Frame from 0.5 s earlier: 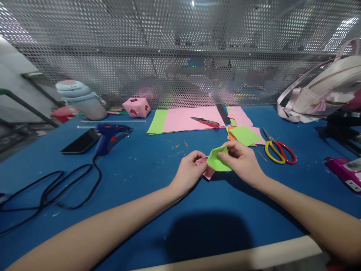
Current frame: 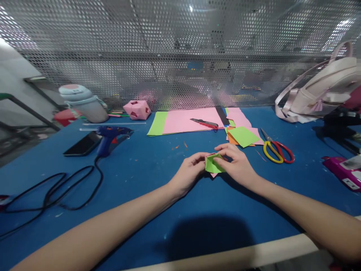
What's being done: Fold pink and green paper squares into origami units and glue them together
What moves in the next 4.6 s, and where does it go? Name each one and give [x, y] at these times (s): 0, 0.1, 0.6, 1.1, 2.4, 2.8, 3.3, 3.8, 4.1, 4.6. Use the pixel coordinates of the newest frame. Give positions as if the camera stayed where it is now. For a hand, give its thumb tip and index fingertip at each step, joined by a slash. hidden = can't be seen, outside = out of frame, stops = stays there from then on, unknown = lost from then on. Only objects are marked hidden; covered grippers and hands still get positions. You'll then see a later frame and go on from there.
left hand: [211, 163]/[214, 156] [211, 165]/[214, 156] [213, 165]/[213, 162] [210, 163]/[209, 163] [209, 163]/[206, 167] [211, 162]/[206, 166] [212, 162]/[213, 165] [211, 162]/[210, 165] [212, 162]/[208, 166] [213, 162]/[213, 163]

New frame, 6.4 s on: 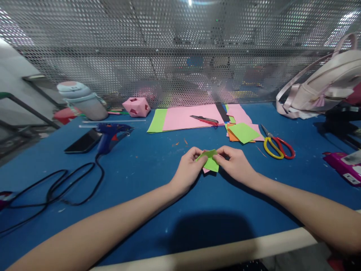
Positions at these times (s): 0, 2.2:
folded pink paper unit: [206, 170] [129, 221]
folded green paper unit: [210, 161] [114, 217]
blue hot glue gun: [111, 134] [69, 135]
left hand: [208, 155]/[205, 158] [113, 204]/[103, 205]
right hand: [216, 156]/[216, 159] [106, 137]/[114, 134]

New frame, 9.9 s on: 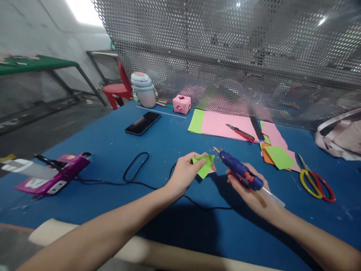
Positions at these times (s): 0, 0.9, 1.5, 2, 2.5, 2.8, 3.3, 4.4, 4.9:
folded pink paper unit: [213, 169] [229, 190] [227, 184] [219, 177] [214, 164] stops
folded green paper unit: [205, 165] [221, 186] [218, 180] [212, 174] stops
blue hot glue gun: [240, 170] [243, 170] [249, 169] [236, 187] stops
left hand: [207, 159]/[205, 162] [224, 180]/[219, 181] [222, 175]/[215, 177] [216, 169]/[214, 169] [215, 170]/[213, 172] stops
right hand: [230, 178]/[231, 171] [233, 177]/[236, 178] [239, 175]/[238, 173] [233, 195]/[234, 193] [233, 195]/[234, 194] [233, 196]/[234, 195] [234, 195]/[235, 194] stops

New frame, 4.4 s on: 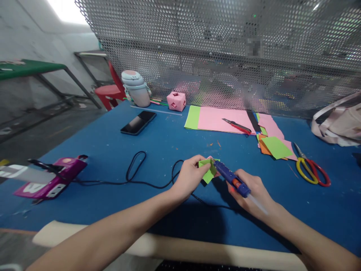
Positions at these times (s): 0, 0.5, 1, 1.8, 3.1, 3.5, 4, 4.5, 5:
folded pink paper unit: [211, 158] [211, 158] [219, 176] [233, 197] [232, 201] [232, 202] [233, 204] [233, 205] [216, 203]
folded green paper unit: [209, 171] [208, 170] [211, 171] [222, 190] [222, 192] [223, 195] stops
blue hot glue gun: [232, 178] [232, 178] [241, 157] [236, 159] stops
left hand: [211, 164]/[210, 167] [212, 164]/[210, 167] [214, 167]/[211, 168] [228, 181]/[223, 182] [225, 177]/[225, 185] [227, 179]/[223, 186] [225, 184]/[224, 187] [225, 183]/[224, 190] [221, 184]/[220, 187]
right hand: [231, 186]/[234, 186] [232, 186]/[234, 186] [235, 161]/[234, 161] [241, 189]/[238, 175] [235, 184]/[225, 182] [234, 185]/[225, 183] [230, 183]/[228, 188] [231, 184]/[226, 188] [230, 184]/[224, 184]

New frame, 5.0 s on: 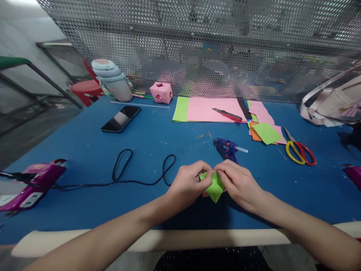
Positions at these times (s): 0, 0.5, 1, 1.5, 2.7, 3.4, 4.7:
folded pink paper unit: [206, 193] [212, 192] [217, 189] [214, 180] [202, 129] [212, 124] [213, 136]
folded green paper unit: [214, 187] [216, 181] [214, 176] [209, 175] [196, 126] [208, 123] [209, 138]
blue hot glue gun: [226, 148] [226, 148] [226, 148] [226, 148] [226, 148] [228, 132] [224, 118]
left hand: [211, 174]/[211, 178] [211, 171]/[210, 177] [211, 169]/[207, 173] [207, 167]/[207, 172] [190, 123]/[187, 125] [204, 119]/[202, 120] [208, 138]/[203, 136]
right hand: [219, 173]/[213, 174] [219, 171]/[214, 169] [222, 170]/[217, 163] [225, 186]/[221, 189] [240, 173]/[240, 177] [226, 144]/[224, 147] [218, 132]/[219, 134]

